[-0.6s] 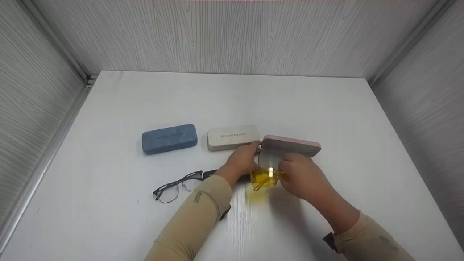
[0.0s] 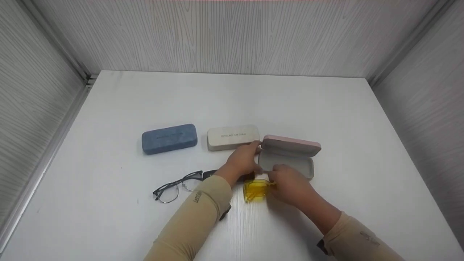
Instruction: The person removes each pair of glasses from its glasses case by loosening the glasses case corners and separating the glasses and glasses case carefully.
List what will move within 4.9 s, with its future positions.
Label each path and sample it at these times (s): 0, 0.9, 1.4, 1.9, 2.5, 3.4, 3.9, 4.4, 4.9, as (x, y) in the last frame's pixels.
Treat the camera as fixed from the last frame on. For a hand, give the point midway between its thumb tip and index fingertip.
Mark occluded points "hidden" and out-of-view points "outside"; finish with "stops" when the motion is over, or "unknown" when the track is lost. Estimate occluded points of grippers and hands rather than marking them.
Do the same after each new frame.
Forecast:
right hand: (268, 181) (265, 183) (272, 166) (303, 127) (307, 137) (304, 146) (302, 151) (298, 160) (297, 162)

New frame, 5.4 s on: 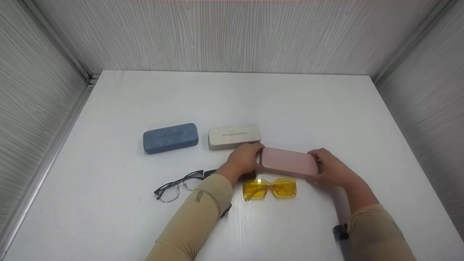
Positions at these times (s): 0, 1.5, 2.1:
pink glasses case: (289, 162) (303, 138) (302, 144)
left hand: (261, 156) (275, 135) (273, 138)
right hand: (304, 163) (321, 135) (317, 140)

